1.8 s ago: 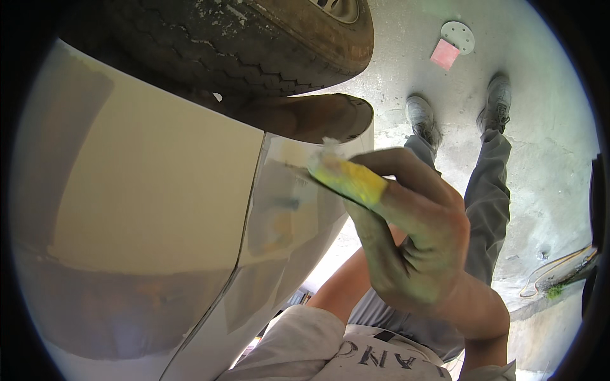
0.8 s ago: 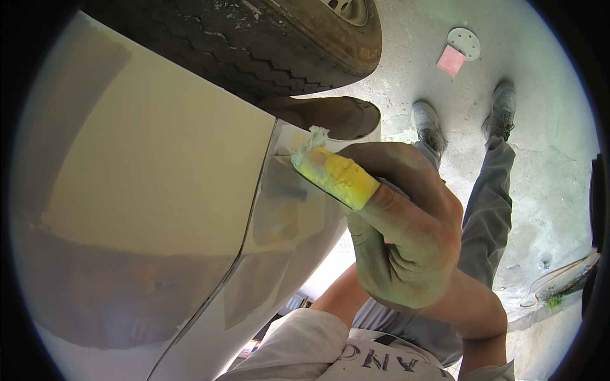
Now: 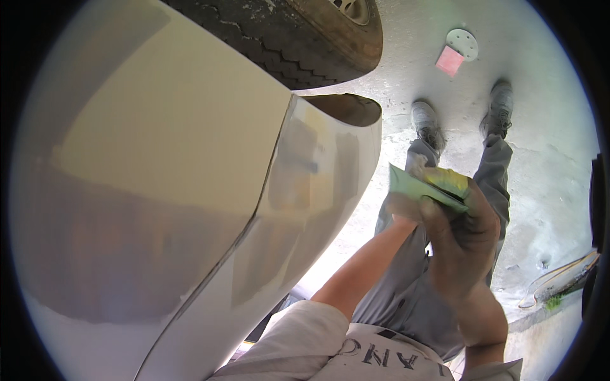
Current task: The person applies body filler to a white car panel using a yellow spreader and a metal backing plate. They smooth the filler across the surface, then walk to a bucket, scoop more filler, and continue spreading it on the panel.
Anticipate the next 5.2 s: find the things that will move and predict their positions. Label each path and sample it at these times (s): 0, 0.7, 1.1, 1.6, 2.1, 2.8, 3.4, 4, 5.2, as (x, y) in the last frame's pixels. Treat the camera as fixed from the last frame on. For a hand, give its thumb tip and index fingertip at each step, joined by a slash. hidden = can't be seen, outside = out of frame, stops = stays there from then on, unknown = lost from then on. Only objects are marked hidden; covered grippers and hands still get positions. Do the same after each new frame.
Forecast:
filler-stained flat spreader: (424, 191) (489, 271) (523, 283) (460, 279) (315, 192) (352, 182) (342, 144) (376, 189) (387, 188)
dark rectangular metal plate: hidden (440, 255) (463, 263) (408, 194) hidden hidden hidden hidden hidden
left hand: (427, 187)/(417, 190) (430, 252)/(443, 239) (455, 274)/(463, 251) (408, 205)/(404, 196) (412, 201)/(407, 198) (412, 205)/(407, 202) (409, 204)/(405, 200) (409, 208)/(405, 203) (404, 206)/(401, 199)
right hand: (427, 205)/(425, 178) (472, 295)/(469, 289) (522, 281)/(525, 273) (452, 288)/(447, 280) (330, 273)/(303, 253) (343, 268)/(329, 237) (373, 261)/(365, 230) (359, 242)/(357, 234) (385, 235)/(383, 220)

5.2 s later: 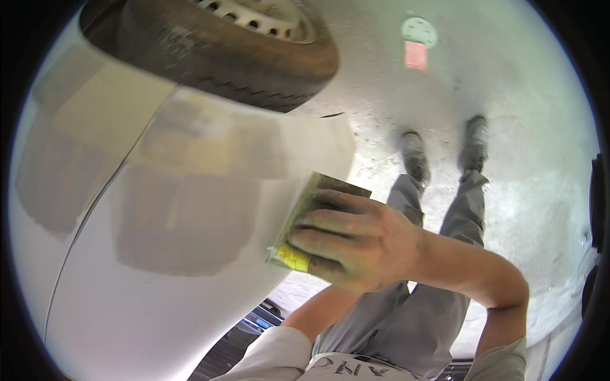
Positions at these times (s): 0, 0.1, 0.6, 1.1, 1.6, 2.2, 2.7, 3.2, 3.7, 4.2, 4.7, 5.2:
filler-stained flat spreader: (315, 217) (378, 227) (458, 236) (463, 252) (497, 299) (471, 345) outside outside outside outside outside hidden
dark rectangular metal plate: hidden (404, 209) (414, 234) (441, 219) (476, 267) (430, 352) outside outside outside outside outside hidden
left hand: (407, 239)/(404, 233) (407, 236)/(407, 229) (406, 224)/(410, 213) (434, 226)/(424, 207) (464, 274)/(466, 260) (417, 353)/(428, 336) outside outside outside outside outside unknown
right hand: (326, 269)/(315, 252) (375, 269)/(366, 250) (446, 266)/(447, 254) (457, 279)/(454, 264) (479, 334)/(478, 331) (474, 344)/(483, 320) outside outside outside outside outside unknown

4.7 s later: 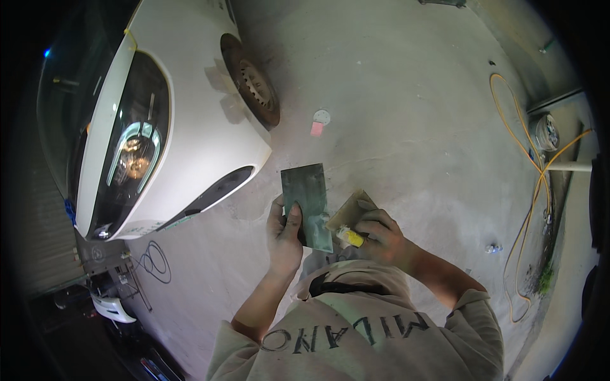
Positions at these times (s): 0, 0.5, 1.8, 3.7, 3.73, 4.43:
filler-stained flat spreader: (351, 216) (490, 204) (180, 318) (102, 269) (101, 267) (93, 235)
dark rectangular metal plate: (308, 206) (413, 190) (171, 321) (101, 271) (101, 269) (89, 237)
left hand: (292, 203)/(297, 194) (405, 189)/(402, 172) (170, 324)/(169, 319) (101, 272)/(101, 271) (100, 269)/(100, 267) (88, 237)/(90, 234)
right hand: (359, 242)/(352, 236) (482, 200)/(483, 191) (183, 322)/(175, 312) (103, 272)/(103, 271) (102, 270)/(103, 269) (93, 236)/(93, 233)

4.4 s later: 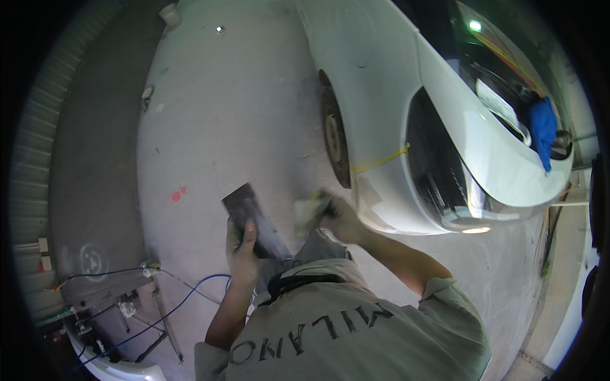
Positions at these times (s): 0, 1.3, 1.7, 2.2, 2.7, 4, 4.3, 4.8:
filler-stained flat spreader: (309, 215) (259, 118) (182, 117) (225, 108) (267, 85) (195, 46) (183, 53) (164, 42)
dark rectangular metal plate: (255, 221) (200, 106) (200, 154) (187, 119) (261, 122) (191, 57) (180, 61) (163, 45)
white putty tube: hidden hidden hidden hidden hidden (206, 82) (186, 71) (179, 36)
left hand: (252, 223)/(251, 209) (198, 112)/(204, 100) (203, 145)/(208, 142) (182, 113)/(192, 99) (255, 119)/(261, 119) (178, 72)/(193, 69) (176, 66)/(180, 71) (162, 45)/(163, 50)
right hand: (313, 219)/(304, 208) (258, 104)/(267, 98) (189, 111)/(189, 93) (219, 103)/(236, 89) (284, 85)/(285, 101) (203, 77)/(212, 73) (186, 72)/(191, 67) (165, 46)/(173, 46)

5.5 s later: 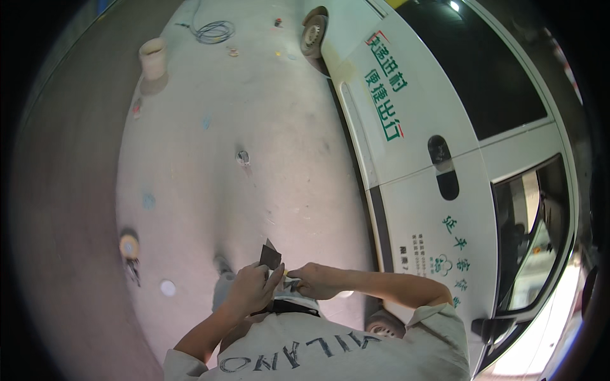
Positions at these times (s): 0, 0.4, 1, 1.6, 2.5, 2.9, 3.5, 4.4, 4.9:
filler-stained flat spreader: (270, 246) hidden hidden (229, 10) outside outside outside hidden hidden
dark rectangular metal plate: (270, 261) (227, 158) (215, 58) (223, 14) outside outside outside outside outside
white putty tube: (307, 288) (249, 161) (234, 54) (227, 9) outside outside outside outside outside
left hand: (281, 271)/(266, 283) (230, 163)/(220, 174) (215, 52)/(206, 65) (222, 9)/(212, 19) outside/(236, 1) outside outside outside outside/(160, 2)
right hand: (302, 291)/(292, 285) (250, 190)/(239, 185) (233, 78)/(227, 77) (221, 26)/(228, 22) (241, 2)/(238, 5) outside outside outside outside/(172, 4)

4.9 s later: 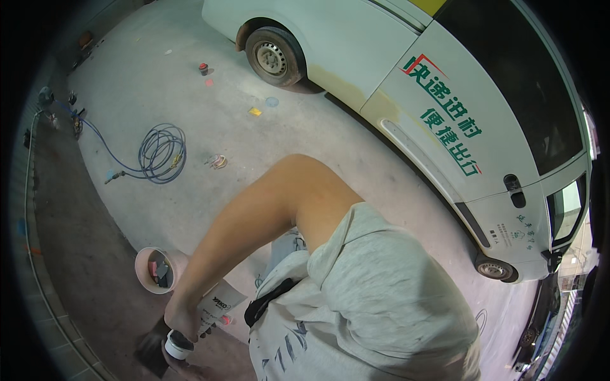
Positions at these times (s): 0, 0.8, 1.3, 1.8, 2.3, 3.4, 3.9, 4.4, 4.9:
filler-stained flat spreader: hidden hidden (181, 348) outside outside outside outside outside (220, 362)
dark rectangular metal plate: (154, 351) (196, 300) (192, 352) outside outside outside outside outside outside
white putty tube: (204, 319) (191, 299) (167, 332) (107, 353) outside hidden hidden hidden hidden
left hand: (172, 358)/(167, 337) (181, 315)/(189, 305) (201, 347)/(199, 352) (207, 374)/outside outside outside outside outside outside
right hand: (200, 339)/(199, 330) (202, 285)/(200, 282) (163, 325)/(155, 322) (92, 366)/(86, 378) unknown

